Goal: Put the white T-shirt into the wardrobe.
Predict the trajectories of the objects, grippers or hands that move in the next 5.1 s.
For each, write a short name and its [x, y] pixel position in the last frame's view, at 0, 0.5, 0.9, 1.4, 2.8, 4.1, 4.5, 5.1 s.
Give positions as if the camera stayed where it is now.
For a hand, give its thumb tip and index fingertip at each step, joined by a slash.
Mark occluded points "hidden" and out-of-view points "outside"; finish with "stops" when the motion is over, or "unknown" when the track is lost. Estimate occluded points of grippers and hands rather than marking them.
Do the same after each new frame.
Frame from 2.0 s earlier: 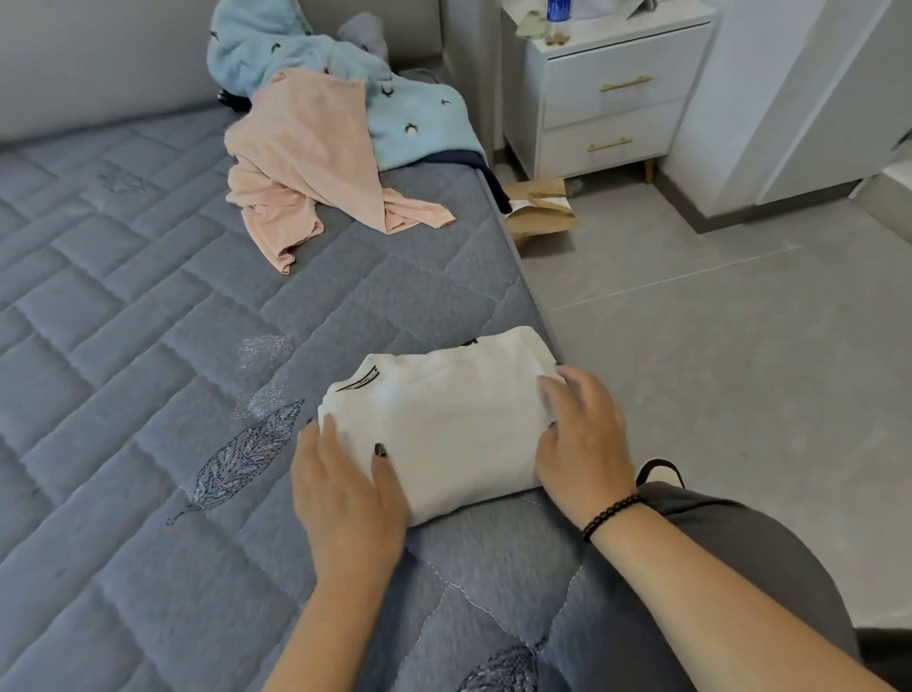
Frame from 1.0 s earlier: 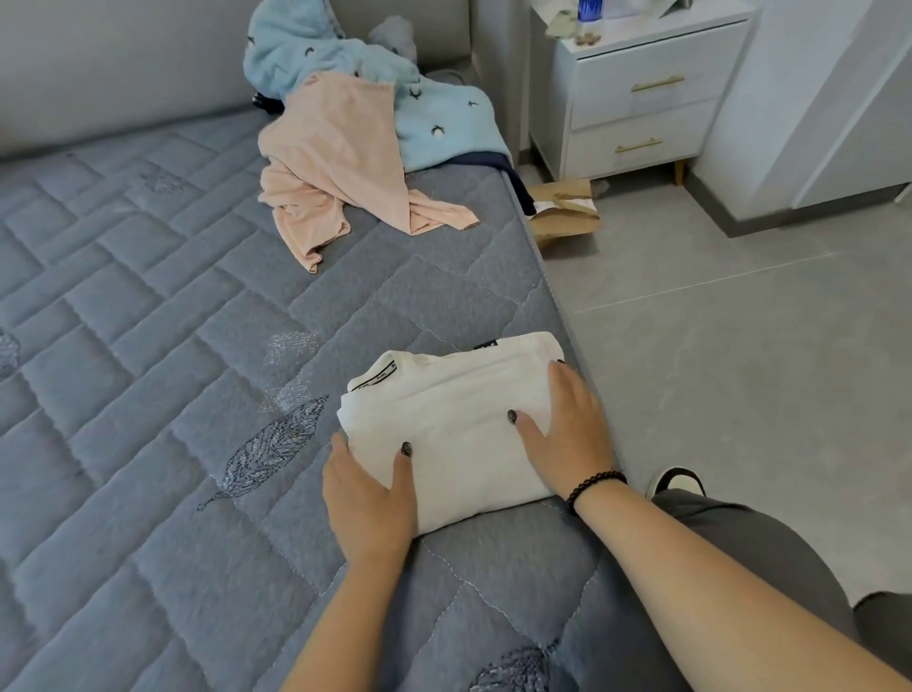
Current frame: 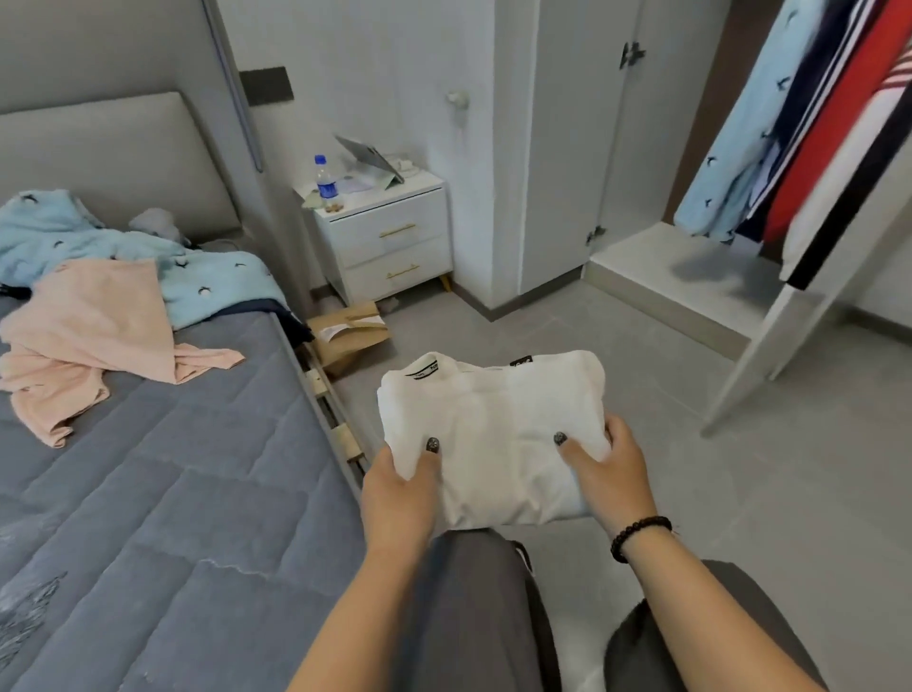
white T-shirt: [493, 439] [624, 368] [655, 298] outside outside outside outside outside
left hand: [424, 444]/[424, 445] [574, 374]/[576, 375] [602, 312]/[604, 313] outside outside outside outside outside
right hand: [560, 434]/[575, 430] [660, 394]/[674, 386] [688, 340]/[700, 332] [825, 12]/[844, 2] outside outside unknown

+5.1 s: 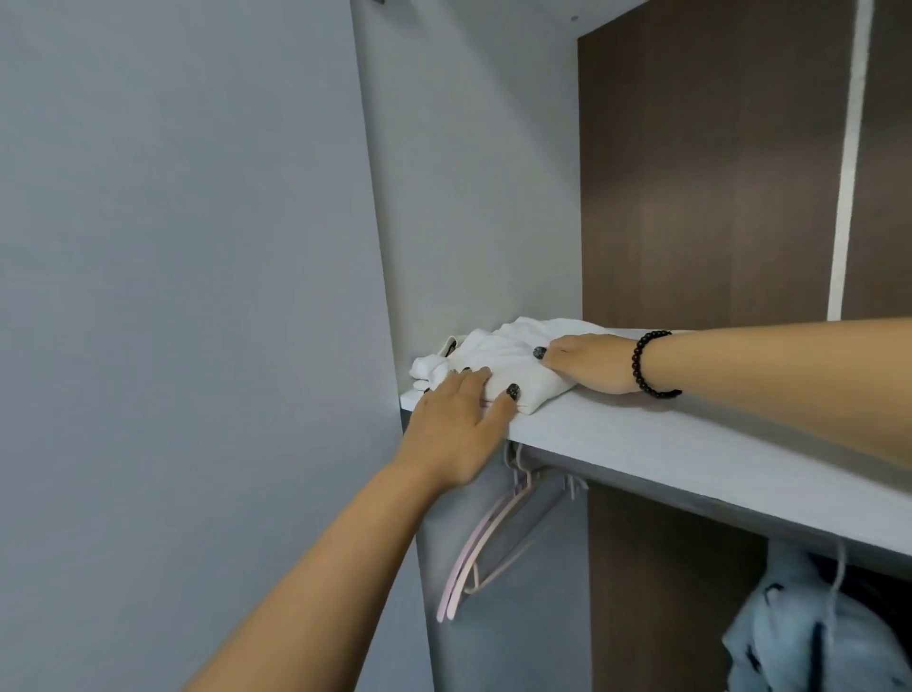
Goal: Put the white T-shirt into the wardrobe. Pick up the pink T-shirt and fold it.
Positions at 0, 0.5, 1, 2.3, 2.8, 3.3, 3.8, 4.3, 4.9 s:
white T-shirt: [510, 360] [490, 389] stops
left hand: [509, 389]/[491, 370] [333, 629]/[337, 522] outside unknown
right hand: [540, 360]/[556, 380] [490, 598]/[493, 482] outside unknown

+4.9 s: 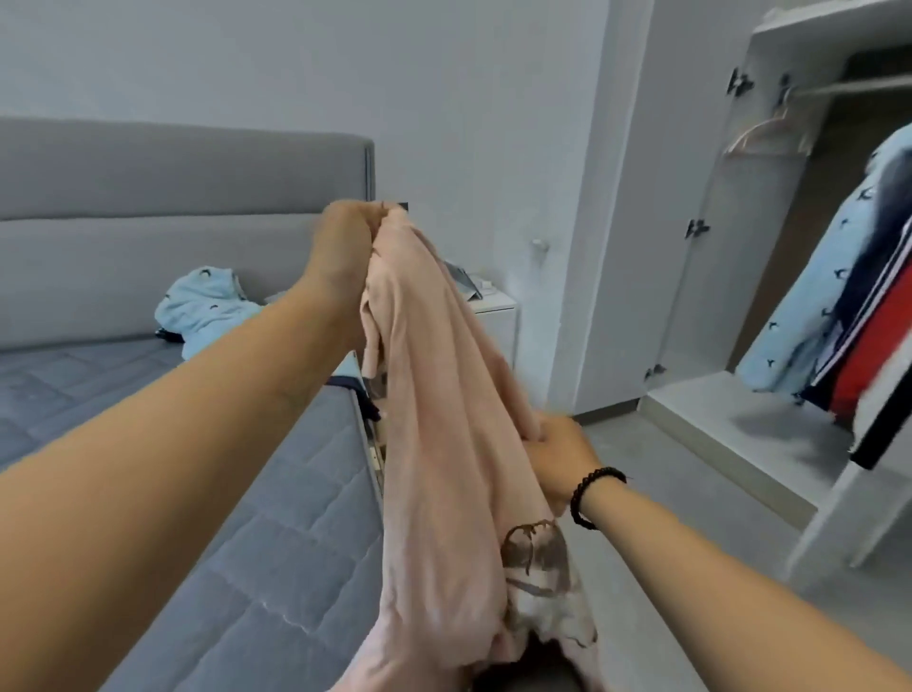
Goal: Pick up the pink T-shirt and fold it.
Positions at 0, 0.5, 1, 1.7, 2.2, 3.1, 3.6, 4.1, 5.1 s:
pink T-shirt with dog print: [456, 478] [477, 527] [573, 482] [574, 463] [552, 448] [404, 326] [394, 271] [268, 156] [95, 348]
left hand: [390, 244]/[406, 245] [420, 388]/[390, 374] [528, 504]/[530, 543] [535, 204]/[567, 201] [574, 375]/[534, 235] outside/[261, 3] outside unknown
right hand: [502, 441]/[512, 455] [540, 294]/[509, 298] [622, 244]/[603, 240] [623, 458]/[622, 470] [512, 254]/[526, 272] [534, 274]/[518, 269] outside/[591, 4] outside [221, 185]/[282, 154]

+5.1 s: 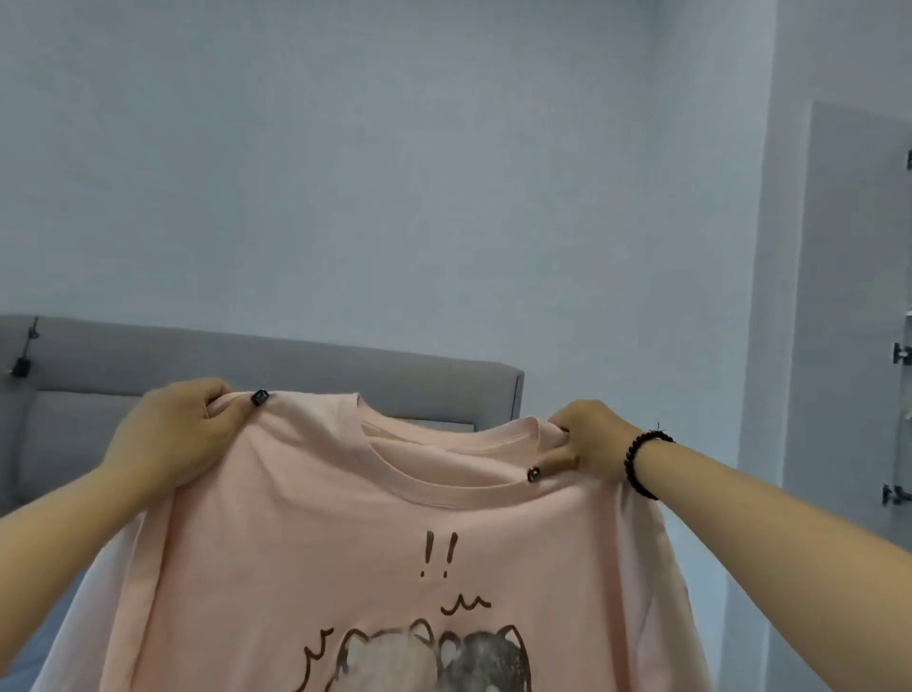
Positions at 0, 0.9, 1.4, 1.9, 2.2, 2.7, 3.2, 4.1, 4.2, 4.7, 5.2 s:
pink T-shirt with dog print: [406, 614] outside outside outside outside outside outside outside outside outside outside
left hand: [255, 389]/[224, 426] outside outside outside outside outside outside outside outside outside/[426, 663] [446, 691]/[429, 665]
right hand: [521, 472]/[574, 454] outside outside outside outside outside outside outside outside outside [488, 677]/outside

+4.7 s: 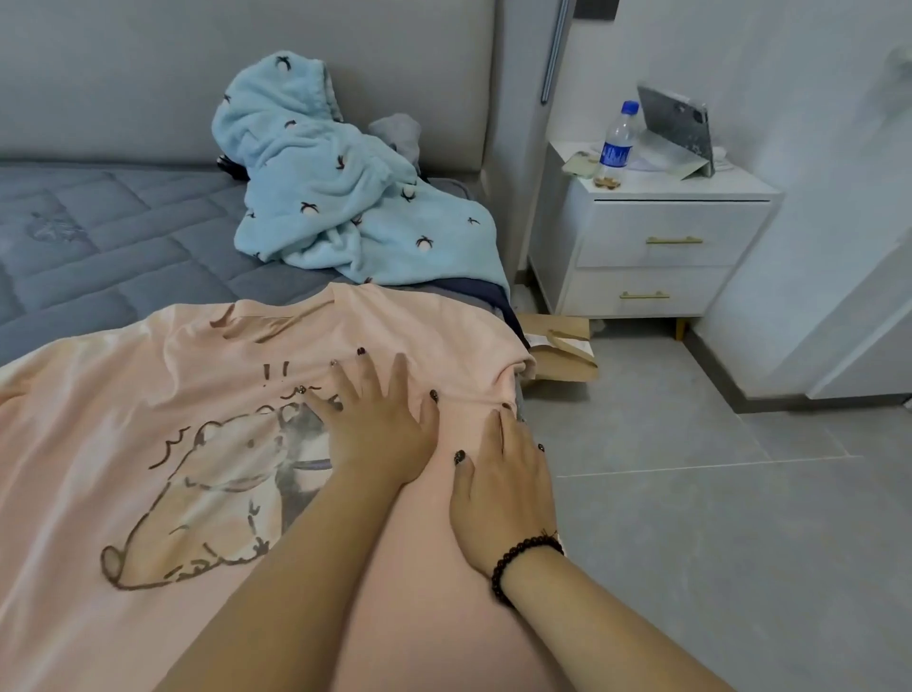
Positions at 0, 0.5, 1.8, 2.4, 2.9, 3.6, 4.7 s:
pink T-shirt with dog print: [242, 564] [287, 492] [287, 507] [305, 507] [292, 506] [292, 506] [185, 519]
left hand: [428, 395]/[398, 352] [428, 394]/[405, 354] [440, 395]/[406, 350] [488, 429]/[499, 387] [414, 347]/[421, 341] [393, 383]/[389, 355] outside
right hand: [463, 452]/[483, 414] [502, 366]/[494, 383] [550, 368]/[545, 384] [511, 379]/[506, 387] [525, 350]/[519, 318] [439, 442]/[418, 422] [350, 451]/[314, 427]

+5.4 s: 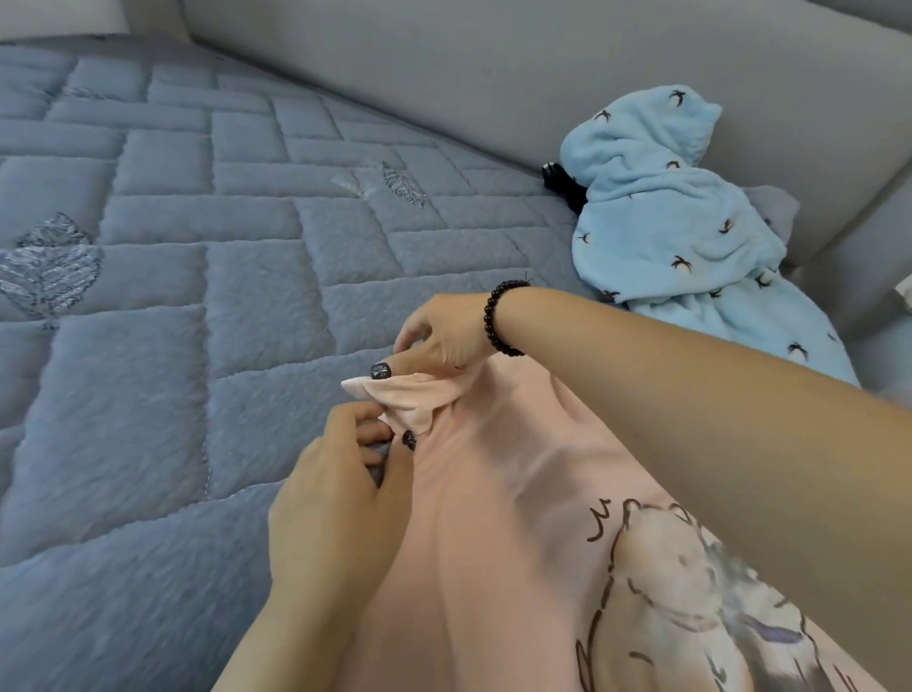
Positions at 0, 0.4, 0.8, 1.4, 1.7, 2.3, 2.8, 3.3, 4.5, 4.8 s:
pink T-shirt with dog print: [598, 599] [625, 602] [617, 585] [654, 610] [665, 630] [621, 614] [595, 603] [635, 637] hidden hidden
left hand: [399, 440]/[391, 415] [441, 455]/[393, 381] [365, 416]/[359, 410] [530, 558]/[553, 556] [556, 542]/[594, 534] [669, 592]/[616, 435] [574, 345]/[574, 326] [607, 478]/[587, 470] unknown
right hand: [367, 375]/[396, 374] [418, 343]/[423, 342] [407, 314]/[382, 310] [627, 420]/[587, 417] [685, 458]/[655, 417] [711, 402]/[739, 371] [727, 416]/[753, 371] [747, 409]/[736, 397] unknown

